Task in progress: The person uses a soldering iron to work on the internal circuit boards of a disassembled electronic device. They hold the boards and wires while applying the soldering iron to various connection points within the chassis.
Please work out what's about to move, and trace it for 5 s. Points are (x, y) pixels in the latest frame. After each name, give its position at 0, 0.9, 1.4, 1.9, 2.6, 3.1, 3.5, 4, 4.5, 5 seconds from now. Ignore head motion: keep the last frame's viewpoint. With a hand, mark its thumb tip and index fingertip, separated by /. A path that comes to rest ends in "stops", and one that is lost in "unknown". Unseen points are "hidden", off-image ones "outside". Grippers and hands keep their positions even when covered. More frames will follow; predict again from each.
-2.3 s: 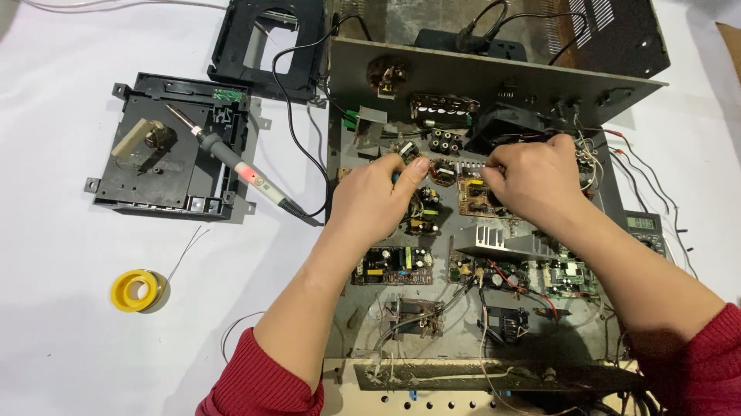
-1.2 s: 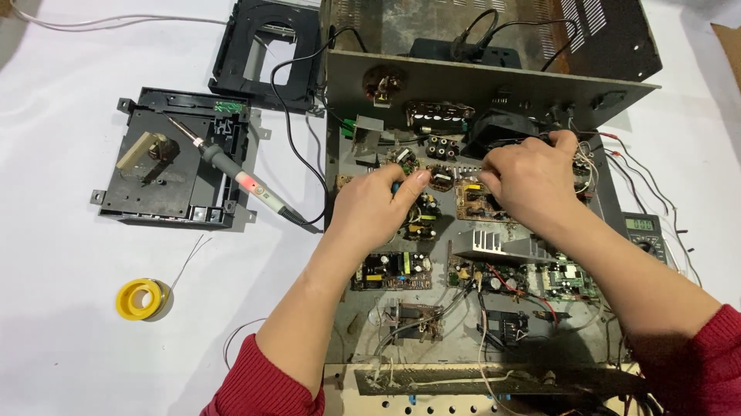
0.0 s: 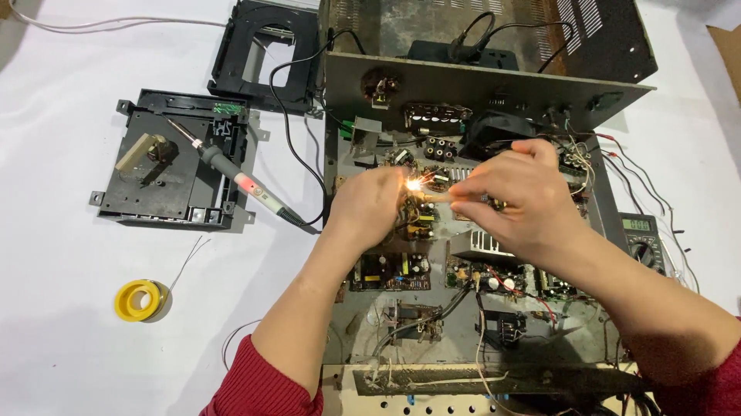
translucent hot glue stick: (447, 198) (466, 184) (462, 183) (461, 183) (460, 183) (460, 182) (478, 181) (451, 181) stops
left hand: (399, 169)/(398, 209) (392, 149)/(398, 194) (401, 147)/(399, 198) (404, 148)/(401, 196) (407, 148)/(403, 197) (408, 149)/(401, 198) (408, 147)/(400, 195) (383, 160)/(387, 201) (400, 150)/(385, 199) (381, 159)/(385, 203)
right hand: (455, 199)/(457, 197) (472, 179)/(477, 177) (465, 183)/(477, 179) (469, 184)/(479, 179) (468, 186)/(483, 182) (465, 186)/(485, 184) (471, 185)/(480, 173) (445, 181)/(461, 177) (442, 179)/(458, 176) (444, 175)/(458, 175)

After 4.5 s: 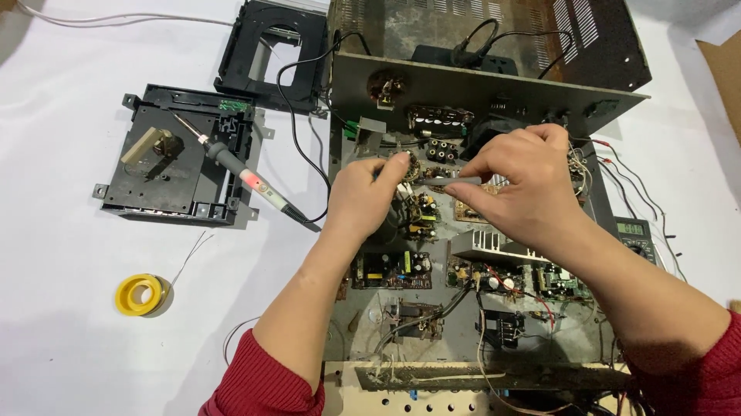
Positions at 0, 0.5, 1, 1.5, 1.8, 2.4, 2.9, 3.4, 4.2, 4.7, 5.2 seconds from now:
teal cigarette lighter: hidden (401, 185) (391, 166) hidden hidden hidden hidden hidden hidden hidden hidden
translucent hot glue stick: (452, 180) (449, 179) (460, 172) (444, 170) stops
left hand: (404, 150)/(388, 197) (384, 159)/(387, 202) (374, 137)/(396, 157) (404, 149)/(402, 162) stops
right hand: (445, 179)/(460, 176) (447, 175)/(461, 175) (454, 172)/(460, 164) (442, 171)/(444, 163) (439, 173)/(442, 163) (436, 173)/(448, 169) (434, 171)/(452, 167) (436, 170)/(452, 167) (445, 173)/(447, 166) (440, 169)/(455, 170) (442, 169)/(458, 169)

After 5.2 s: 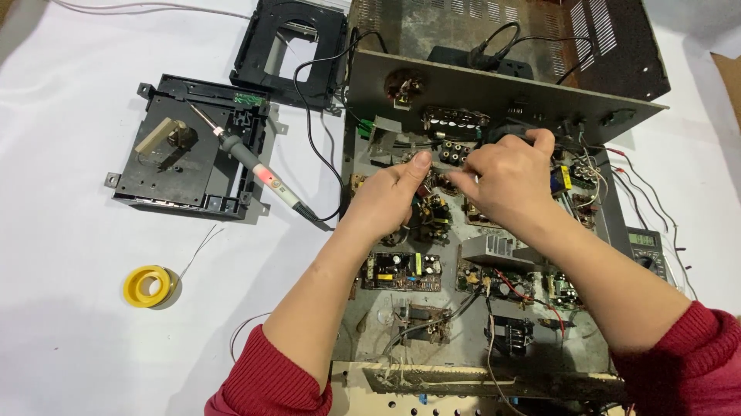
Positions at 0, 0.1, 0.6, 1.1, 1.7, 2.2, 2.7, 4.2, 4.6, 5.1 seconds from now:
teal cigarette lighter: hidden hidden hidden hidden (402, 185) (400, 174) (403, 177) (373, 158) stops
translucent hot glue stick: (453, 170) (453, 171) (452, 173) (452, 167) (466, 151) (450, 162) (454, 165) (420, 168) stops
left hand: (422, 150)/(415, 168) (423, 150)/(415, 168) (422, 151)/(416, 169) (421, 150)/(417, 166) (411, 136)/(410, 157) (401, 160)/(406, 174) (393, 162)/(403, 177) (347, 115)/(378, 130) (347, 115)/(379, 129) (350, 115)/(374, 124)
right hand: (455, 173)/(471, 174) (455, 173)/(469, 170) (460, 176)/(463, 172) (460, 171)/(474, 179) (469, 153)/(488, 152) (461, 159)/(478, 161) (456, 163)/(473, 163) (427, 171)/(441, 168) stops

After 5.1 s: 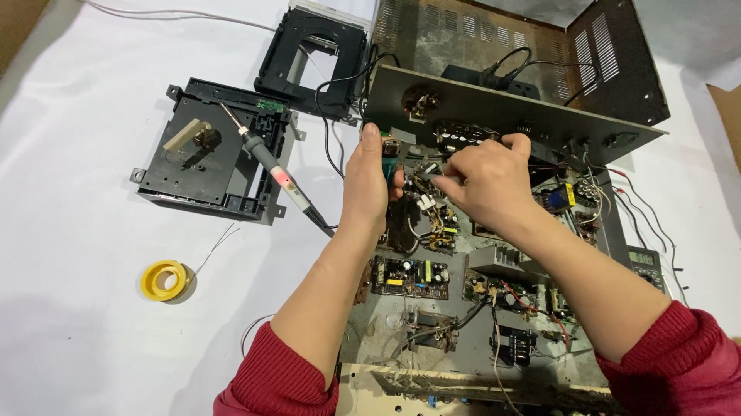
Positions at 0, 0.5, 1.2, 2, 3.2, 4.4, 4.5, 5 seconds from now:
teal cigarette lighter: (389, 166) (392, 168) (367, 148) (348, 294) (334, 301) (308, 297) stops
translucent hot glue stick: (433, 177) (431, 180) (456, 165) (421, 291) (451, 248) (436, 246) stops
left hand: (371, 126)/(390, 135) (375, 128)/(390, 137) (356, 103)/(385, 141) (351, 257)/(366, 287) (300, 264)/(353, 291) (263, 282)/(326, 285) stops
right hand: (439, 178)/(451, 175) (437, 183)/(452, 181) (463, 164)/(472, 170) (441, 284)/(460, 289) (463, 248)/(481, 248) (443, 251)/(460, 244) stops

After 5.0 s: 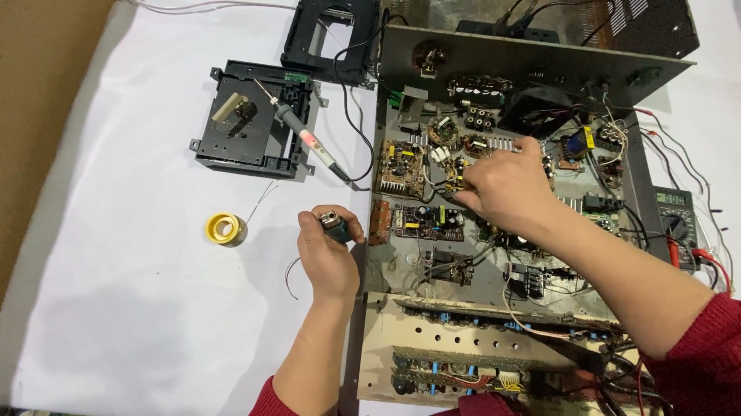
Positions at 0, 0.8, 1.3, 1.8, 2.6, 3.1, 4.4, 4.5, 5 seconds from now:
teal cigarette lighter: (337, 229) (340, 230) (344, 229) (367, 234) stops
translucent hot glue stick: (452, 193) (453, 195) (479, 199) (404, 226) (393, 218) (483, 197) (475, 201) stops
left hand: (299, 214)/(351, 221) (304, 213)/(353, 221) (313, 208)/(358, 221) (352, 209)/(366, 241) (349, 212)/(370, 239) (334, 202)/(375, 232) (338, 202)/(376, 233) stops
right hand: (460, 196)/(476, 188) (459, 195)/(475, 186) (485, 197)/(498, 191) (410, 225)/(426, 220) (397, 214)/(415, 215) (491, 199)/(501, 193) stops

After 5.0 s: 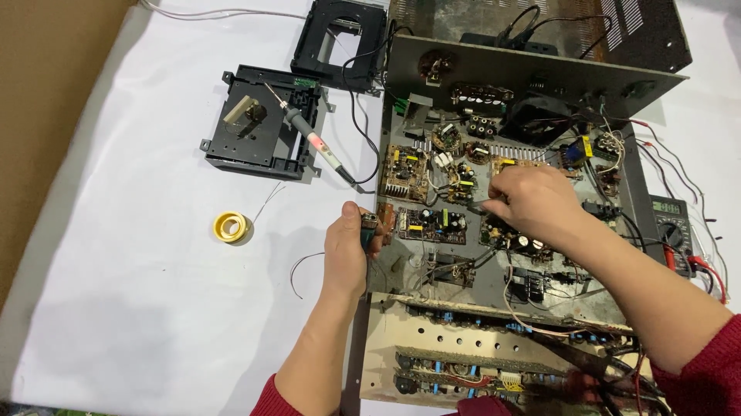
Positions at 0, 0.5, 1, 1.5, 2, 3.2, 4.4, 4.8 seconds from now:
left hand: (349, 202)/(382, 234) (350, 201)/(383, 235) (352, 204)/(382, 236) (353, 202)/(384, 234) (358, 202)/(383, 234) (361, 204)/(384, 234) stops

